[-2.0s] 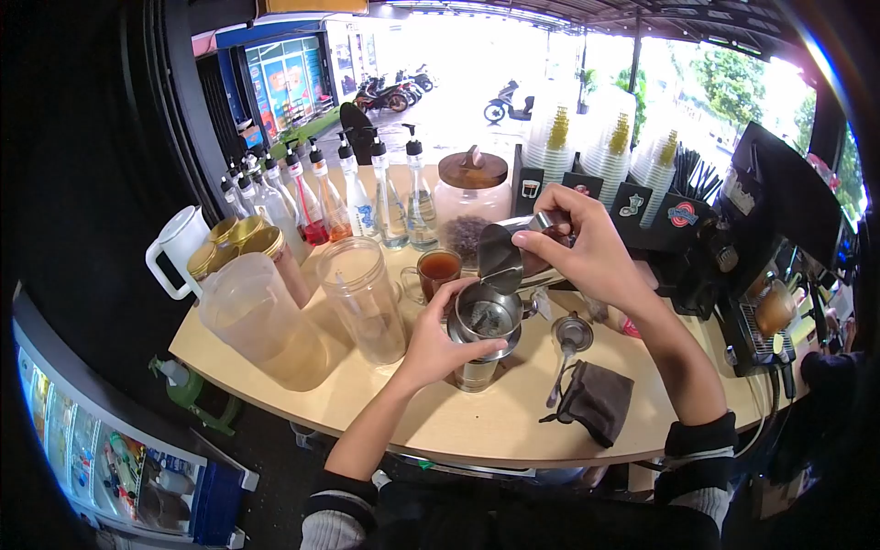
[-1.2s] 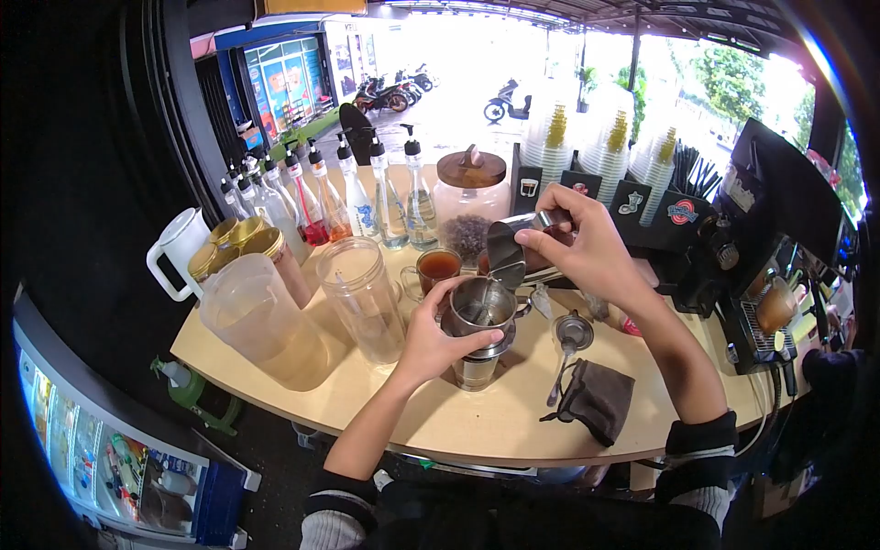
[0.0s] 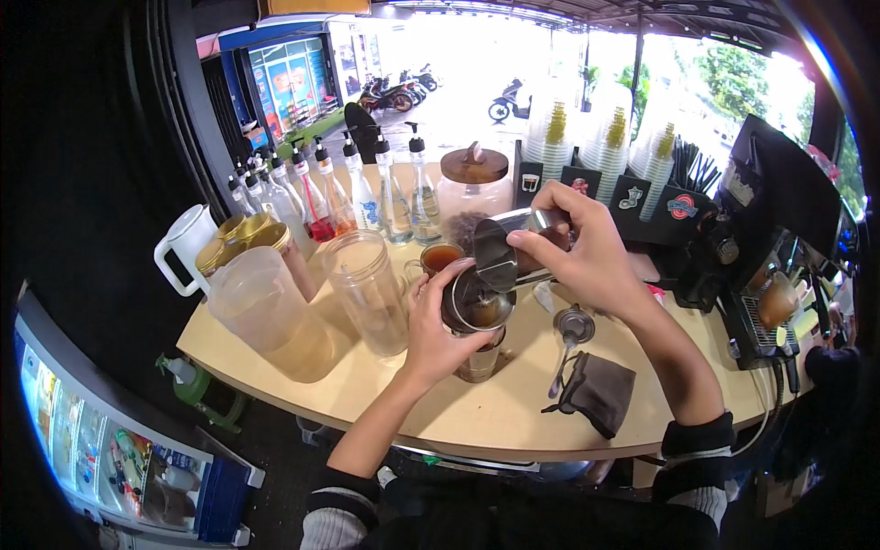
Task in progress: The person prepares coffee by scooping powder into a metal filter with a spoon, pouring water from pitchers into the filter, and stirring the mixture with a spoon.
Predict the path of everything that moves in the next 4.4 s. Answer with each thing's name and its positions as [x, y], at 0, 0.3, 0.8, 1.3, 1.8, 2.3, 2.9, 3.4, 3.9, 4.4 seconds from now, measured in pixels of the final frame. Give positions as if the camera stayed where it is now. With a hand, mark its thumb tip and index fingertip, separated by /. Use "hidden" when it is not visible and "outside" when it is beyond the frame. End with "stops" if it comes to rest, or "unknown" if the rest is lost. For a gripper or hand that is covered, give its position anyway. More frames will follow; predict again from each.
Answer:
steel coffee drip filter: [478, 301] [475, 296] [471, 286] [463, 280] [468, 305] [475, 310] [480, 324] stops
small steel pitcher: [512, 247] [546, 251] [557, 317] [538, 327] [532, 329] [533, 328] [538, 338] stops
tall clear plastic powder jar: [369, 294] [369, 294] [369, 294] [369, 294] [369, 294] [369, 294] [374, 285] [401, 320] [413, 327] [415, 327]
left hand: [495, 330]/[463, 263] [487, 328]/[463, 263] [492, 320]/[455, 255] [488, 306]/[449, 250] [493, 328]/[457, 275] [499, 345]/[462, 277] [401, 337]/[363, 295] [396, 361]/[363, 301] [398, 367]/[369, 307] [398, 367]/[370, 307]
right hand: [515, 242]/[541, 226] [558, 239]/[581, 234] [580, 292]/[584, 300] [565, 312]/[568, 324] [560, 317]/[561, 324] [563, 319]/[566, 319] [482, 304]/[486, 285] [391, 332]/[391, 332] [417, 352]/[410, 349] [400, 357]/[390, 348]

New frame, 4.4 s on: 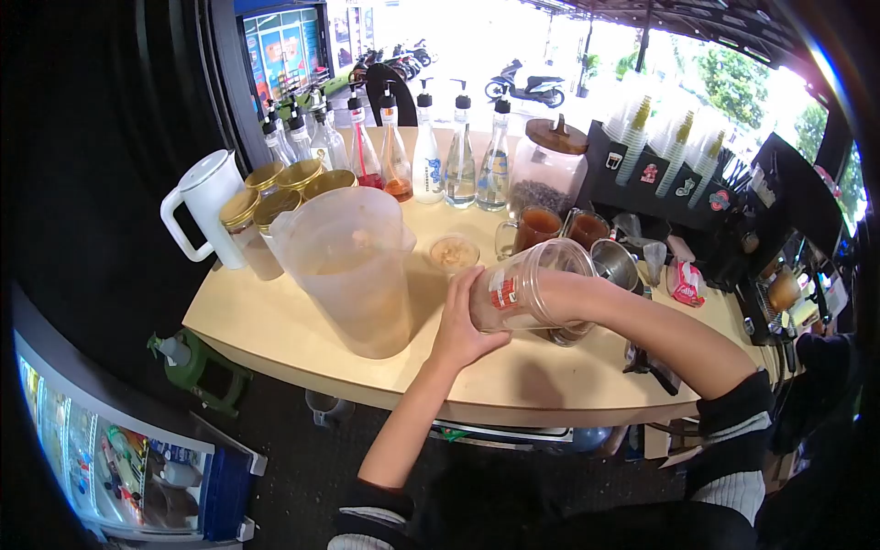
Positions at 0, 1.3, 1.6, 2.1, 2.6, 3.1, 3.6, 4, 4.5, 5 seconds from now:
tall clear plastic powder jar: [528, 289] [512, 270] [509, 272] [502, 276] [467, 261] [462, 261] [463, 260] [466, 260] stops
white plastic scoop: hidden hidden [521, 288] [531, 272] [589, 247] [654, 260] [650, 248] [635, 235] [632, 238] [640, 254]
left hand: [506, 333]/[481, 267] [508, 322]/[470, 264] [507, 324]/[466, 265] [507, 326]/[462, 268] [499, 319]/[444, 280] [494, 314]/[441, 278] [488, 313]/[438, 274] [494, 311]/[439, 273] [496, 309]/[446, 275] [493, 309]/[443, 268]
right hand: [515, 322]/[499, 312] [568, 274]/[542, 272] [568, 275]/[543, 273] [574, 262]/[558, 260] [633, 247]/[615, 238] [686, 278]/[674, 262] [681, 265]/[671, 249] [664, 258]/[656, 241] [660, 261]/[653, 240] [669, 283]/[661, 258]

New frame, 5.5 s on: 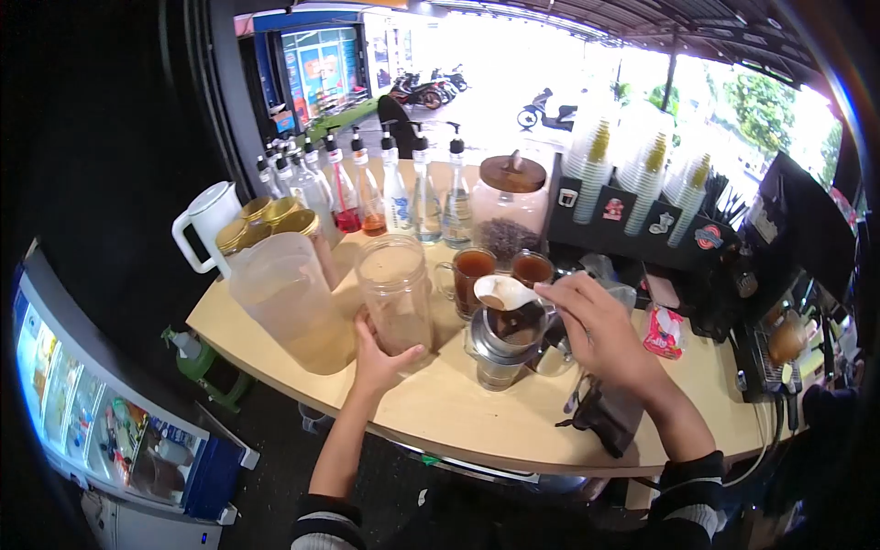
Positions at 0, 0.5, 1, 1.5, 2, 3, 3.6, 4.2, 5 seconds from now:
small steel pitcher: [555, 353] [555, 353] [555, 353] [558, 344] [561, 343] [607, 308] [567, 279] [551, 276] [557, 272]
left hand: [423, 346]/[372, 304] [416, 347]/[368, 304] [410, 342]/[357, 302] [491, 353]/[465, 304] [525, 353]/[499, 296] [527, 363]/[504, 301] [524, 361]/[503, 303] unknown
right hand: [564, 314]/[544, 289] [424, 253]/[396, 241] [600, 333]/[598, 325] [594, 349]/[595, 349] [595, 353]/[597, 351] [636, 293]/[646, 297] [584, 263]/[605, 262] [562, 264]/[581, 259] [571, 260]/[589, 251]

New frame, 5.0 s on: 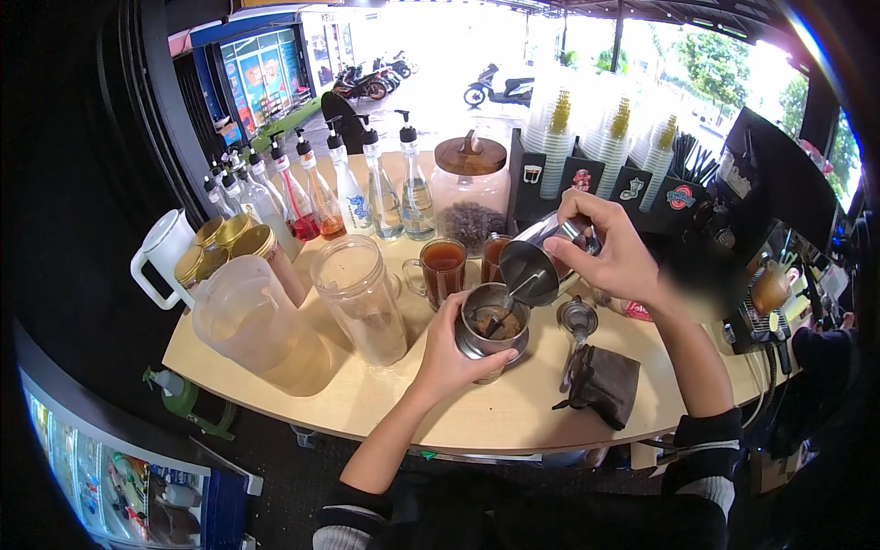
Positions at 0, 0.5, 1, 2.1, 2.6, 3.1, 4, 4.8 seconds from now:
small steel pitcher: [539, 263] [530, 247] [549, 246] [548, 325] stops
metal spoon: [571, 360] [571, 360] [571, 360] [571, 360] [579, 359] [599, 343] [510, 303] [511, 310]
right hand: [551, 245]/[569, 233] [542, 228]/[560, 214] [567, 220]/[587, 216] [572, 346]/[572, 346] [572, 388]/[571, 382] [595, 354]/[598, 349] [524, 307]/[519, 289] [519, 312]/[518, 298]

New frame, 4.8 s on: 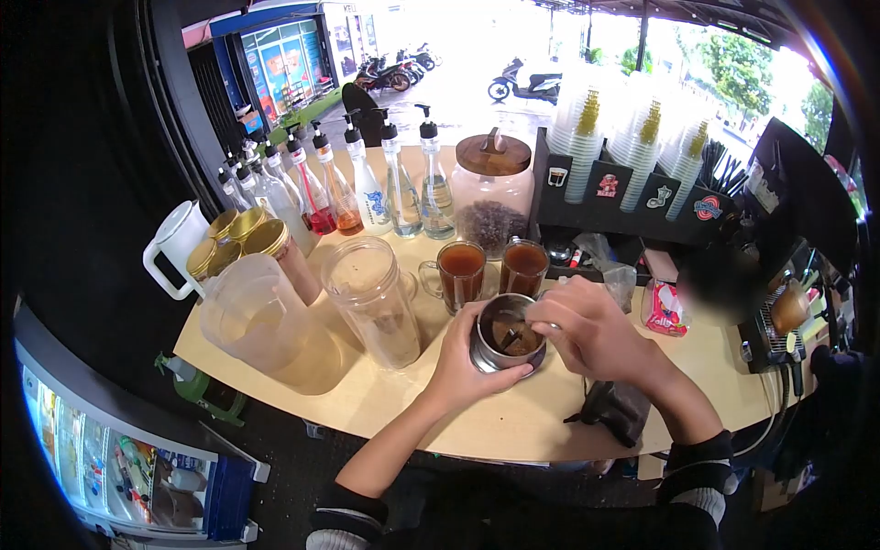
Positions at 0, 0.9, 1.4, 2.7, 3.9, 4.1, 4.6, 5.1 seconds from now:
steel coffee drip filter: [509, 334] [509, 335] [510, 336] [505, 335] [511, 339] [500, 339] [492, 336] [491, 339]
metal spoon: [529, 329] [530, 333] [534, 335] [540, 329] [535, 329] [537, 331] [516, 344] [521, 344]
left hand: [527, 369]/[500, 305] [526, 369]/[499, 308] [527, 370]/[501, 307] [520, 375]/[494, 283] [547, 373]/[486, 269] [518, 386]/[472, 269] [471, 367]/[448, 285] [497, 380]/[475, 293]
right hand: [537, 329]/[537, 316] [545, 337]/[539, 324] [535, 334]/[534, 323] [548, 318]/[541, 309] [546, 316]/[537, 306] [546, 323]/[541, 314] [535, 338]/[526, 329] [537, 329]/[530, 324]

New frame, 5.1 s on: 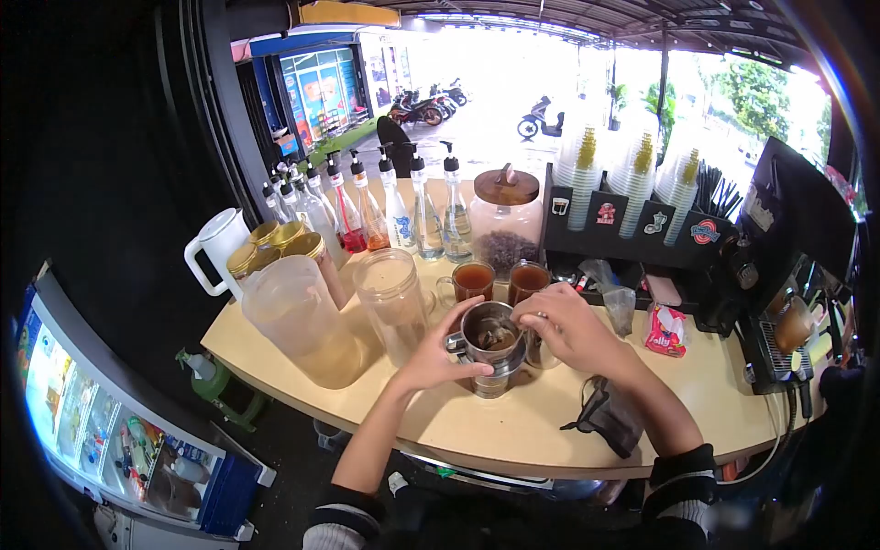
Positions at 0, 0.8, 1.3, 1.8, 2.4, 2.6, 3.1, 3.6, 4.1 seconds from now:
steel coffee drip filter: [491, 337] [487, 337] [486, 338] [489, 337] [488, 318] [487, 314] [482, 310] [491, 319] [489, 326]
metal spoon: [506, 327] [502, 331] [497, 328] [503, 329] [511, 302] [516, 312] stops
left hand: [493, 372]/[480, 299] [486, 376]/[488, 311] [485, 374]/[488, 307] [498, 369]/[480, 310] [500, 349]/[472, 285] [496, 348]/[468, 282] [479, 348]/[474, 275] [486, 355]/[489, 286] [493, 361]/[478, 291]
right hand: [525, 323]/[520, 319] [518, 335]/[513, 328] [509, 323]/[502, 314] [513, 326]/[506, 324] [522, 300]/[521, 298] [519, 319]/[514, 312] [537, 317]/[521, 320] [539, 307]/[527, 315] [527, 300]/[517, 306]

